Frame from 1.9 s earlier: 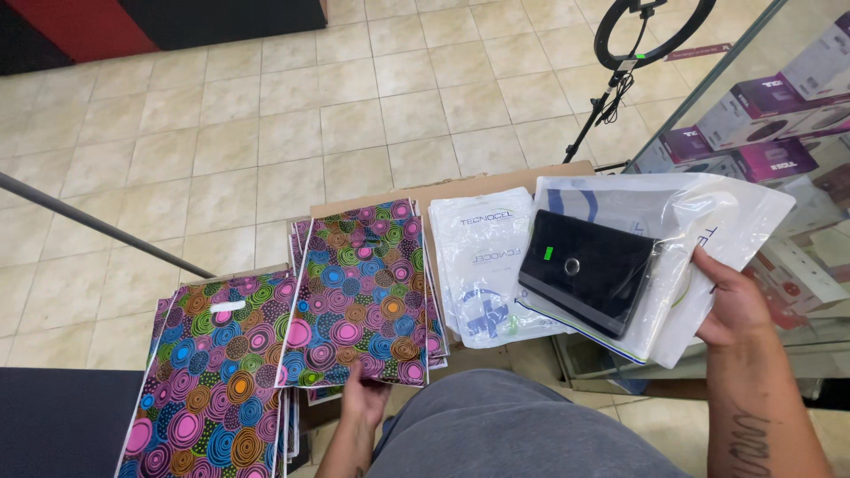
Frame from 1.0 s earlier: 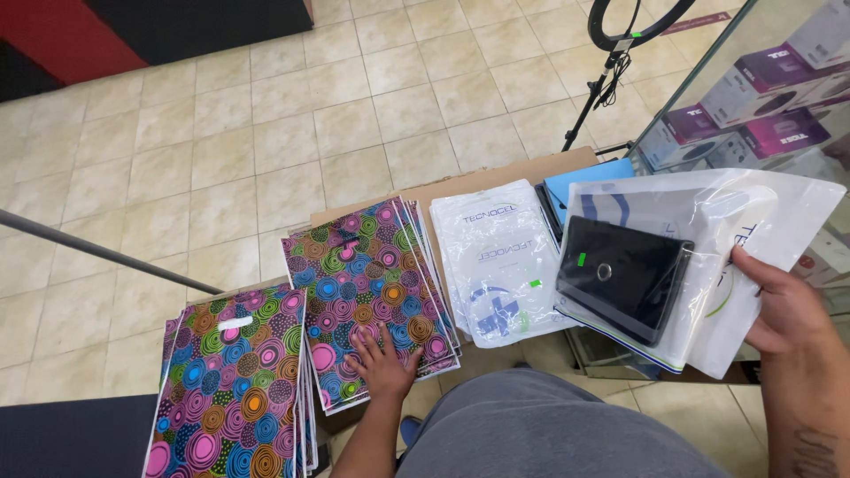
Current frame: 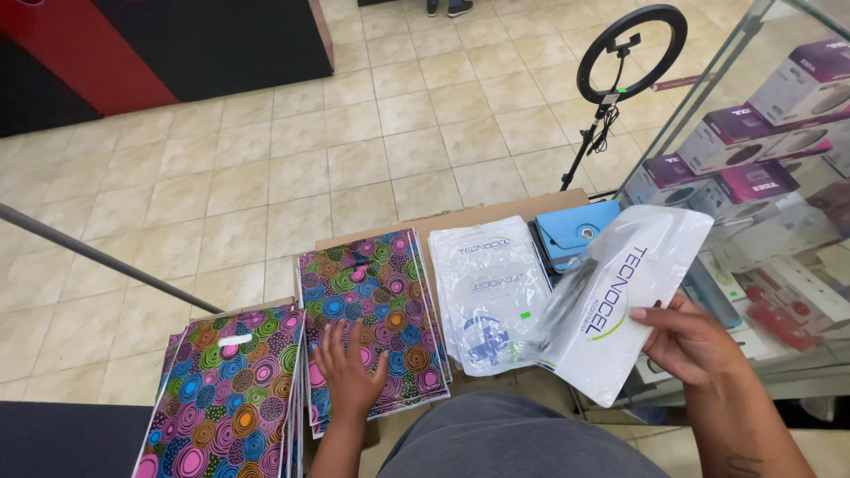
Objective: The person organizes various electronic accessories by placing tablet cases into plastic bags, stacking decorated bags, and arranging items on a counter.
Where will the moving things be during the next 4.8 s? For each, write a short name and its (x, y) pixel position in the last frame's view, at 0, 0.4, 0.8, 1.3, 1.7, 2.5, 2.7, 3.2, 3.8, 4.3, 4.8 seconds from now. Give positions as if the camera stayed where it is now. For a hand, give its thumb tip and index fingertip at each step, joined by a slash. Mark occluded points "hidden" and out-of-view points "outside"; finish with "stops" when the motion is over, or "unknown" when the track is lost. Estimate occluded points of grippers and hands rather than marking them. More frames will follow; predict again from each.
white Tecnocel plastic pouch: (618, 300) (533, 318) (490, 309) (488, 320) (494, 318) (460, 392) (421, 385) (437, 356) (385, 329) (299, 274) (317, 290)
black tablet case: (566, 305) (519, 337) (469, 336) (468, 339) (475, 326) (390, 394) (371, 408) (408, 358) (560, 328) (630, 307) (621, 293)
left hand: (384, 353)/(357, 322) (390, 360)/(378, 328) (526, 372)/(485, 378) (527, 385)/(478, 384) (494, 358)/(509, 366) (456, 366)/(433, 392) (476, 375)/(449, 396) (370, 327)/(332, 294) (283, 352)/(273, 334) (265, 352)/(238, 337) (277, 359)/(253, 347)
right hand: (635, 314)/(619, 284) (557, 321)/(549, 308) (500, 322)/(503, 324) (500, 361)/(485, 365) (490, 344)/(488, 353) (486, 364)/(470, 369) (486, 366)/(490, 371) (489, 334)/(479, 330) (606, 316)/(592, 304) (611, 337)/(612, 336) (605, 319)/(610, 334)

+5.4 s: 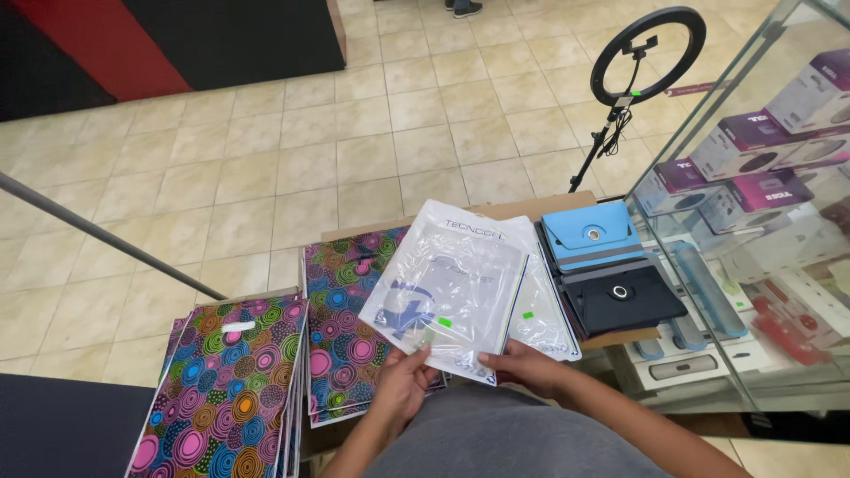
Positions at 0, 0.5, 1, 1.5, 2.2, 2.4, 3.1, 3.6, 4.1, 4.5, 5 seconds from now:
white Tecnocel plastic pouch: (446, 291) (451, 283) (437, 322) (416, 355) (437, 394) (427, 394) (433, 398) (432, 392) (423, 387) (422, 384) (458, 332)
left hand: (429, 347)/(422, 339) (396, 419)/(393, 364) (391, 405)/(396, 367) (372, 451)/(387, 409) (345, 426)/(357, 412) (348, 416)/(359, 407) (375, 416)/(372, 417) (389, 412)/(380, 405) (397, 397)/(389, 386) (418, 393)/(409, 388) (406, 378)/(406, 364)
right hand: (480, 357)/(480, 354) (517, 381)/(503, 370) (531, 385)/(507, 367) (529, 398)/(516, 409) (529, 388)/(503, 388) (531, 383)/(511, 383) (519, 387)/(520, 379) (492, 380)/(498, 372) (468, 386)/(451, 359) (446, 376)/(441, 379) (497, 298)/(499, 285)

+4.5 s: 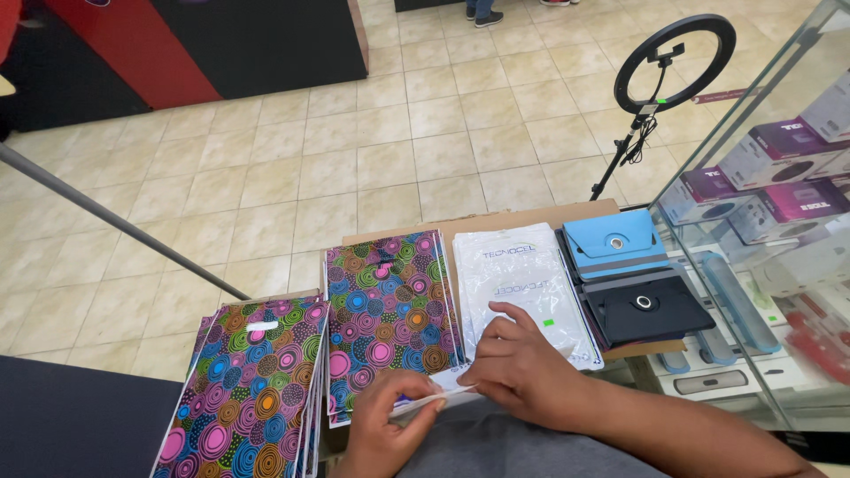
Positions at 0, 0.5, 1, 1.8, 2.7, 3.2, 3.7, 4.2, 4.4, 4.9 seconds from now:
white Tecnocel plastic pouch: (446, 389) (490, 309) (519, 271) (508, 299) stops
colorful circle-patterned plastic bag: (243, 393) (243, 393) (243, 393) (243, 393) (199, 370) (449, 260) (528, 259) (500, 305) (479, 324) (465, 361)
left hand: (439, 398)/(430, 393) (426, 383)/(426, 369) (466, 311)/(459, 312) (349, 379)/(313, 357) (157, 415)/(158, 417) (415, 356)/(455, 321) (408, 340)/(355, 259) (410, 360)/(401, 330) (391, 380)/(403, 346) (377, 407)/(404, 367)
right hand: (467, 382)/(462, 385) (520, 306)/(522, 294) (571, 368)/(572, 344) (596, 350)/(581, 340) (493, 368)/(476, 365) (457, 340)/(436, 318) (541, 325)/(531, 291) (640, 292)/(636, 253) (553, 338)/(547, 296) (527, 362)/(526, 331)

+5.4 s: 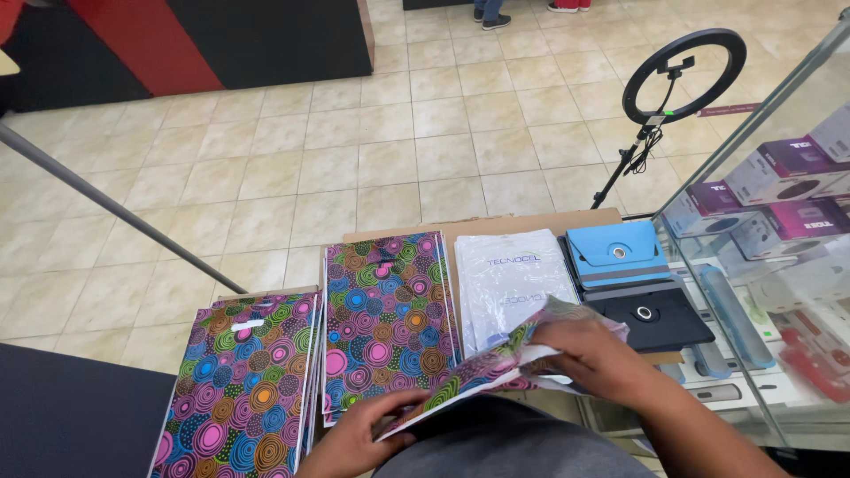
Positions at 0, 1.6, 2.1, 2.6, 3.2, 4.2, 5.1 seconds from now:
colorful circle-patterned plastic bag: (494, 365) (386, 328) (383, 326) (387, 339) stops
white Tecnocel plastic pouch: hidden (745, 335) (737, 343) (678, 365) (648, 341) (541, 387) (516, 371)
left hand: (418, 438)/(431, 395) (349, 370)/(330, 362) (429, 388)/(396, 347) (426, 380)/(405, 345) (494, 398)/(499, 393) (540, 408)/(553, 402) (519, 379)/(529, 377)
right hand: (534, 354)/(527, 363) outside outside (724, 338)/(721, 338) (674, 304)/(655, 279) (559, 437)/(603, 428) (528, 365)/(551, 378)

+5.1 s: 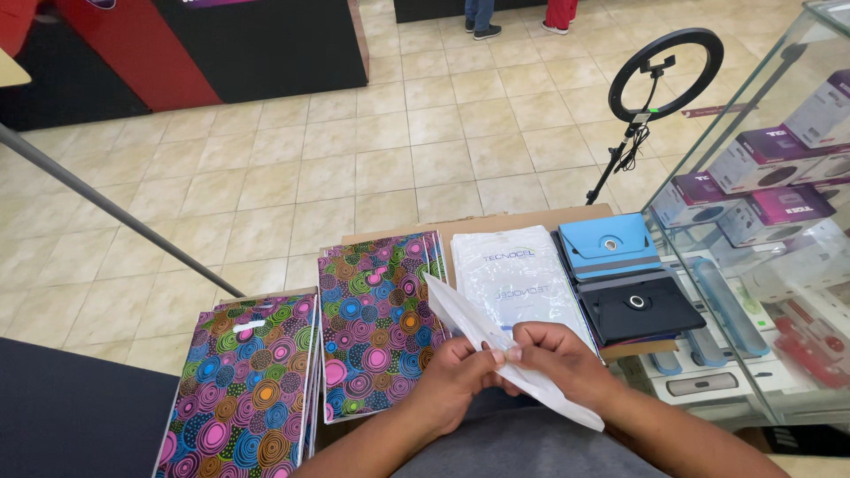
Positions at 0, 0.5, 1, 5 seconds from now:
white Tecnocel plastic pouch: (502, 351) (508, 319) (462, 347) (455, 366)
dark blue tablet case: hidden (478, 316) (414, 347) (612, 233)
left hand: (505, 357)/(515, 356) (444, 349)/(450, 368) (478, 365)/(451, 378) unknown
right hand: (513, 344)/(536, 356) (584, 310)/(616, 321) (493, 349)/(505, 349) (549, 403)/(528, 407)

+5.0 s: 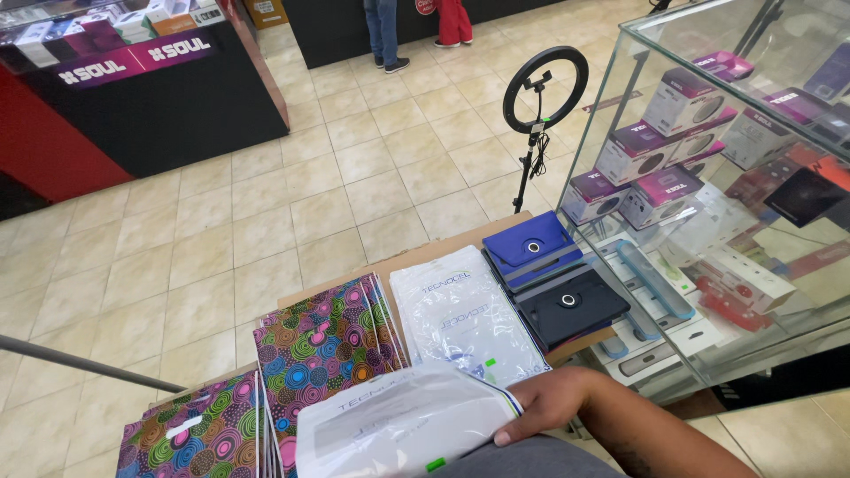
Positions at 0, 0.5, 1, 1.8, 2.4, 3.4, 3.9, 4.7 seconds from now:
white Tecnocel plastic pouch: (405, 425) (411, 407) (398, 436) (401, 447) (397, 450) (382, 458) (382, 457) (436, 397)
right hand: (502, 440)/(486, 447) (492, 407)/(467, 412) (477, 412)/(460, 406) (479, 404)/(485, 405) (466, 419)/(463, 413) (431, 431)/(420, 425) (414, 434)/(407, 433) (451, 364)/(454, 358)

